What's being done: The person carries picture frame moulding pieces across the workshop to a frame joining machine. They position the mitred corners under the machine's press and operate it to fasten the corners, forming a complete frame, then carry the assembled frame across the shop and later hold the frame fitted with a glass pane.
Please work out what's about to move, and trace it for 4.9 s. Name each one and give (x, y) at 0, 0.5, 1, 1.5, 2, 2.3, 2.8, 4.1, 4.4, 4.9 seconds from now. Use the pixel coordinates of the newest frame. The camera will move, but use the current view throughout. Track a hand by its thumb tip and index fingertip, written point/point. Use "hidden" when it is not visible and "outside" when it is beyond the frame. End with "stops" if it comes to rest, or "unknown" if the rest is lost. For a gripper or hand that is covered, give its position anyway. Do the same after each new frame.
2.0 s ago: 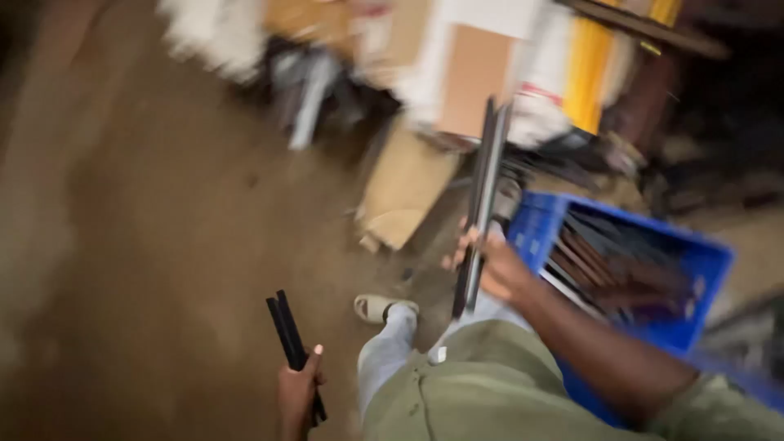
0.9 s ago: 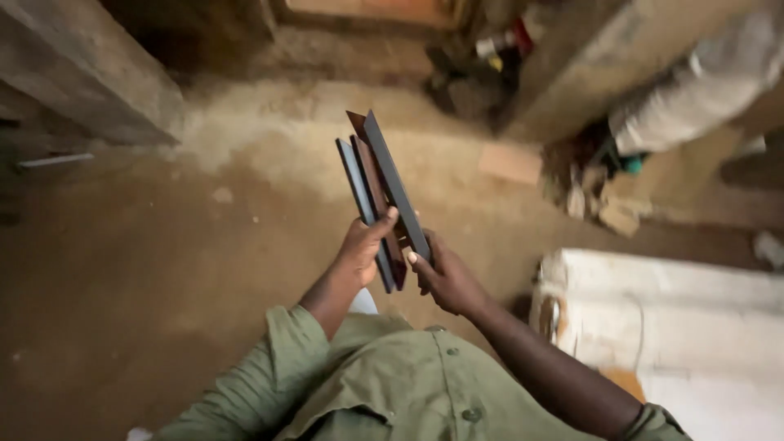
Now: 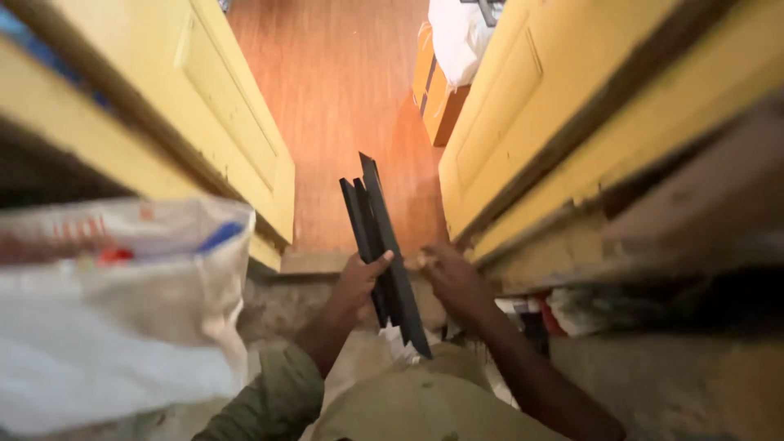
short black moulding piece: (372, 245) (364, 23) outside outside outside outside outside outside outside outside
short black moulding piece: (360, 245) (352, 26) outside outside outside outside outside outside outside outside
long black moulding piece: (391, 255) (375, 26) outside outside outside outside outside outside outside outside
long black moulding piece: (397, 255) (381, 25) outside outside outside outside outside outside outside outside
left hand: (389, 254)/(393, 256) (377, 23)/(384, 31) outside outside outside outside outside outside outside outside
right hand: (424, 260)/(427, 250) (374, 50)/(382, 44) outside outside outside outside outside outside outside outside

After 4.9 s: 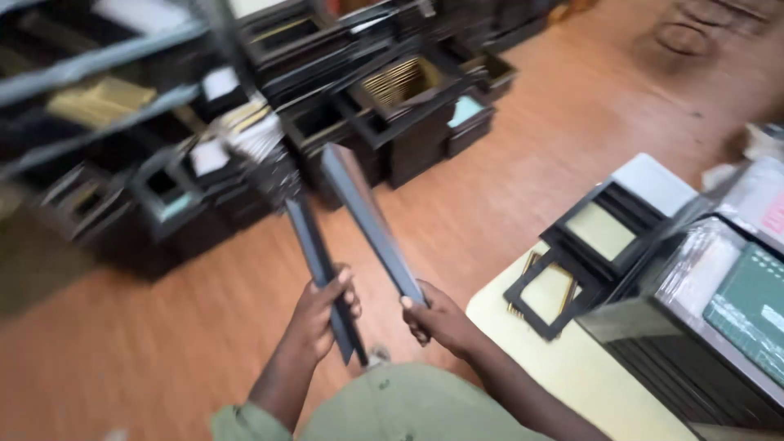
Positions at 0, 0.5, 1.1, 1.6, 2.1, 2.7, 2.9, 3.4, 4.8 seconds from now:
short black moulding piece: (333, 277) (412, 100) (590, 12) outside outside outside outside outside outside
short black moulding piece: (320, 282) (406, 97) (585, 8) outside outside outside outside outside outside
long black moulding piece: (372, 235) (436, 77) (608, 8) outside outside outside outside outside outside
long black moulding piece: (381, 233) (442, 78) (613, 9) outside outside outside outside outside outside
left hand: (349, 274)/(350, 271) (427, 95)/(431, 102) (603, 13)/(596, 22) outside outside outside outside outside outside
right hand: (408, 303)/(407, 300) (436, 117)/(432, 123) (585, 27)/(592, 30) outside outside outside outside outside outside

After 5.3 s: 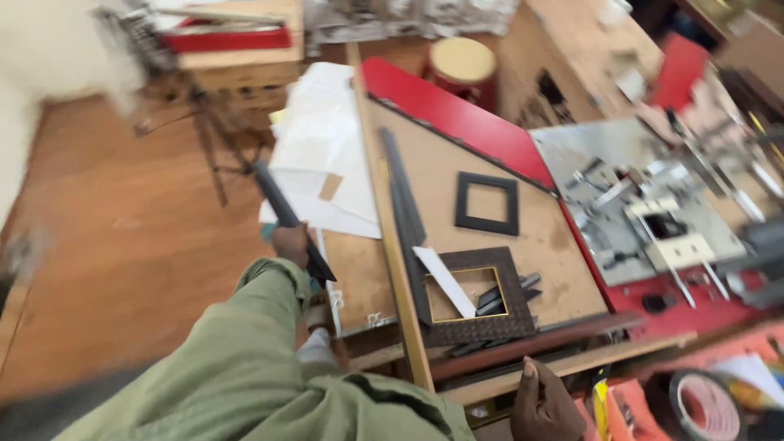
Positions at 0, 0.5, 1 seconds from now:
short black moulding piece: (294, 224) (268, 191) (228, 193)
short black moulding piece: (289, 228) (263, 194) (222, 195)
long black moulding piece: (295, 219) (271, 188) (231, 190)
long black moulding piece: (299, 218) (274, 187) (234, 188)
left hand: (306, 220)/(300, 227) (282, 189)/(277, 193) (241, 190)/(237, 195)

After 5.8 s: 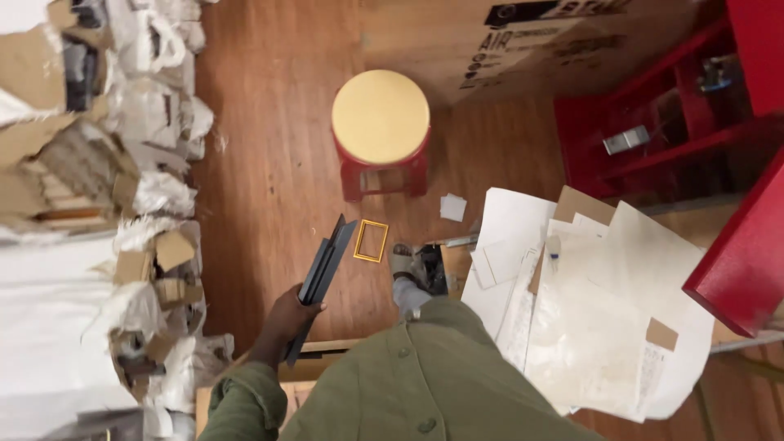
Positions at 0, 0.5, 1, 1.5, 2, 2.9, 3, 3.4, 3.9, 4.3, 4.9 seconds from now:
short black moulding piece: (314, 292) (282, 207) (281, 94) (504, 30) outside outside outside outside outside outside outside
short black moulding piece: (306, 292) (276, 205) (277, 90) (501, 24) outside outside outside outside outside outside outside
long black moulding piece: (318, 287) (291, 195) (291, 84) (521, 20) outside outside outside outside outside outside outside
long black moulding piece: (325, 288) (296, 199) (296, 89) (529, 19) outside outside outside outside outside outside outside
left hand: (324, 307)/(311, 291) (300, 213)/(293, 208) (298, 108)/(292, 106) (511, 43)/(497, 42) outside outside outside outside outside outside outside
right hand: (747, 350)/(726, 346) (714, 285)/(694, 285) (587, 191)/(584, 195) outside outside outside outside outside outside outside outside

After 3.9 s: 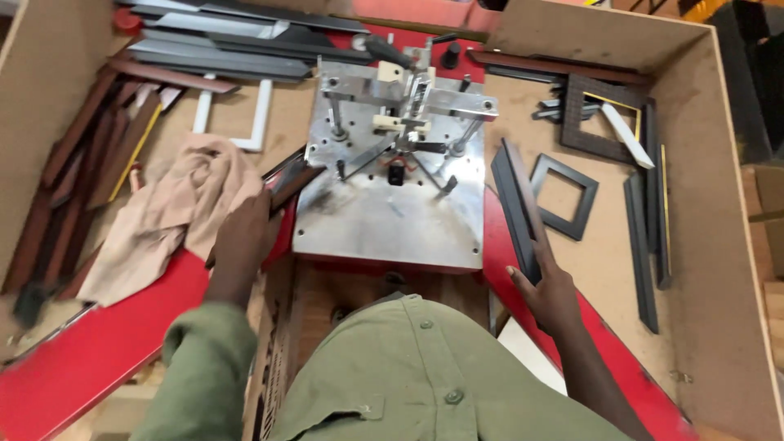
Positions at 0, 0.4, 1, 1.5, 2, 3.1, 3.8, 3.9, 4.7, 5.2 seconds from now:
short black moulding piece: (272, 206) (334, 229) (335, 219) (324, 219) (352, 232) (337, 191) (345, 194) (345, 196) (347, 206) (345, 206)
short black moulding piece: (260, 208) (241, 210) stops
long black moulding piece: (528, 206) (522, 221) (522, 221) (522, 221) (519, 219) (563, 156) stops
long black moulding piece: (516, 217) (497, 236) (478, 265) (436, 261) (504, 221) (546, 251) stops
L-shaped metal press pad: (398, 157) (398, 157) (398, 157) (398, 157) (398, 157) (393, 233) (420, 230) stops
black locking lever: (450, 51) (450, 51) (450, 51) (450, 51) (450, 51) (450, 51) (450, 51) (450, 51) (439, 68) (432, 59)
left hand: (277, 213)/(267, 196) (334, 243)/(329, 225) (356, 227)/(354, 208) (341, 221)/(339, 209) (351, 245)/(367, 241) (349, 198)/(351, 180) (353, 202)/(351, 192) (353, 203)/(351, 193) (360, 212)/(351, 199) (360, 212)/(350, 198)
right hand: (511, 271)/(533, 242) (500, 288)/(515, 270) (472, 266)/(478, 253) (433, 263)/(446, 238) (490, 219)/(501, 222) (398, 236)/(418, 247) (466, 209)/(473, 211) (472, 193)/(482, 195) (411, 78)/(424, 76) (407, 83)/(419, 76)

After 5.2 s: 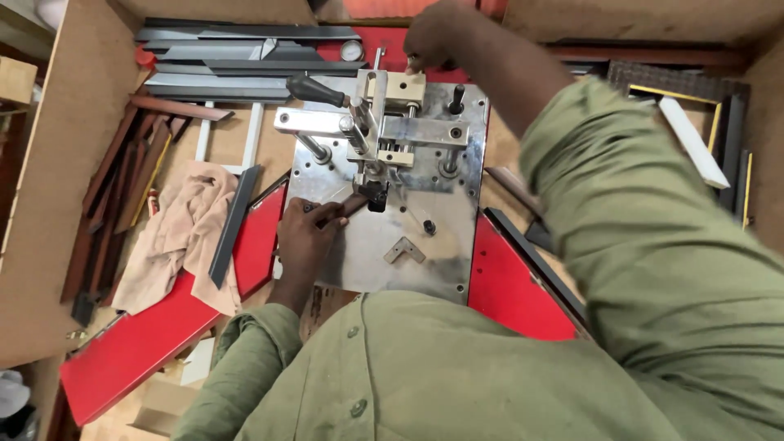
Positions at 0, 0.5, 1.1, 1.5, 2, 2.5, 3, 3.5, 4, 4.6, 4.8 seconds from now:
black locking lever: (441, 39) (436, 45) (411, 36) (436, 35) (446, 46) (441, 50) stops
right hand: (411, 71)/(428, 61) (404, 65)/(419, 51) (409, 70)/(403, 50) (419, 62)/(421, 47) (427, 71)/(434, 65) (367, 114)/(368, 101) (367, 114)/(369, 101) (356, 114)/(347, 98) (352, 113)/(334, 72) (359, 108)/(343, 95) (361, 106)/(340, 92)

